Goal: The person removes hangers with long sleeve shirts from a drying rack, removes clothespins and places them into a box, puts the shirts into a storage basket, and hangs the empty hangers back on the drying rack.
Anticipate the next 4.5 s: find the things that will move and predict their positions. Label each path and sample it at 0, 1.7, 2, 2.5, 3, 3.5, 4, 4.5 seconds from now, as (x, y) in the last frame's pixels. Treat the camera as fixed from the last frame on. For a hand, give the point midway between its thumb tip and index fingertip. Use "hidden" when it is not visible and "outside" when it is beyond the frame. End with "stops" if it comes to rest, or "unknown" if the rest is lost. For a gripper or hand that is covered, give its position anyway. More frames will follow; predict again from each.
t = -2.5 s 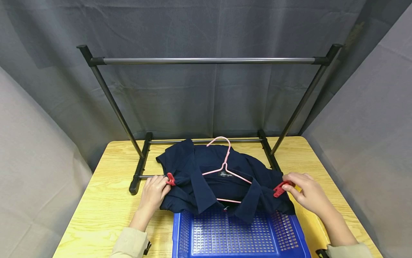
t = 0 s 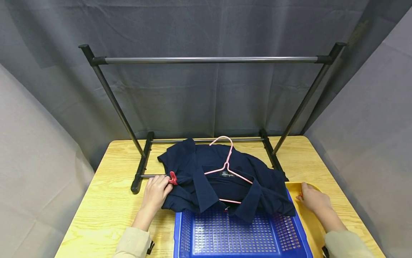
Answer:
right hand: (304, 191) (298, 193) (302, 186) (285, 157) (245, 159) (216, 164) (197, 170) (189, 172)

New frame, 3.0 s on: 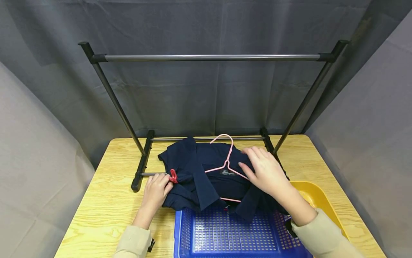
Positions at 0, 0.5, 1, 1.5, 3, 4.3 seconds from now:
right hand: (246, 157) (217, 162) (198, 168) (190, 170) (180, 172) (180, 172)

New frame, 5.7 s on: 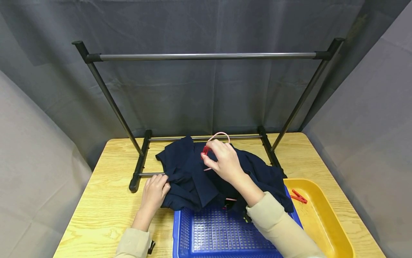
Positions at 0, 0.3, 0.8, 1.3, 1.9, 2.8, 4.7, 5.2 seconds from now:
red clothespin: (205, 150) (219, 146) (251, 141) (279, 145) (305, 162) (305, 188) hidden hidden
right hand: (210, 150) (224, 146) (255, 142) (282, 146) (307, 161) (303, 190) unknown

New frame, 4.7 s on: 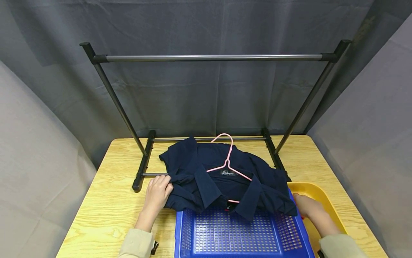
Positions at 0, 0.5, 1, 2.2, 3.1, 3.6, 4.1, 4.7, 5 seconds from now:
left hand: (178, 181) (178, 181) (178, 181) (178, 181) (185, 175) (203, 172) (209, 172) (219, 169) (222, 168)

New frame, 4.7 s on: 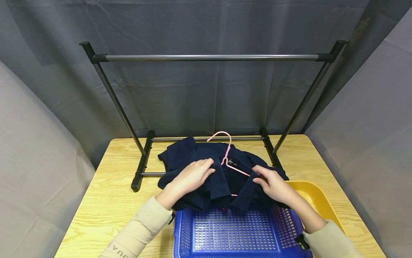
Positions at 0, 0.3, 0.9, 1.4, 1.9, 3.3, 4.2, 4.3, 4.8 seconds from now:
pink hanger: (226, 164) (226, 164) (228, 164) (228, 164) (223, 160) (210, 152) (202, 148) (202, 148) (205, 147)
navy long sleeve shirt: (222, 179) (222, 179) (222, 179) (221, 179) (220, 178) (215, 177) stops
left hand: (218, 169) (220, 167) (223, 166) (222, 164) (218, 159) (207, 150) (202, 147) (201, 146) (205, 147)
right hand: (257, 177) (257, 177) (253, 173) (255, 173) (266, 171) (278, 165) (273, 169) (271, 169) (265, 169)

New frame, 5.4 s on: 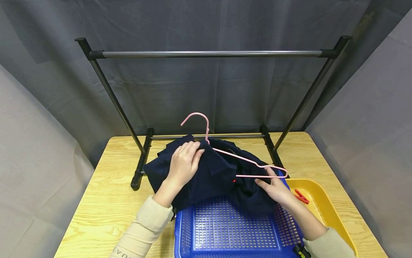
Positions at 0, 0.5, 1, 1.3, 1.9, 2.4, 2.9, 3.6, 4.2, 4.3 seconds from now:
pink hanger: (209, 148) (209, 148) (210, 148) (210, 149) (212, 149) (215, 150) (220, 150) (243, 147) (264, 140) (264, 140)
left hand: (208, 147) (208, 148) (209, 148) (210, 147) (212, 148) (213, 149) (216, 150) (213, 148) (205, 144) (203, 143)
right hand: (261, 172) (262, 174) (277, 164) (266, 162) (251, 161) (251, 163) (259, 164) (284, 164) (304, 161) (306, 161)

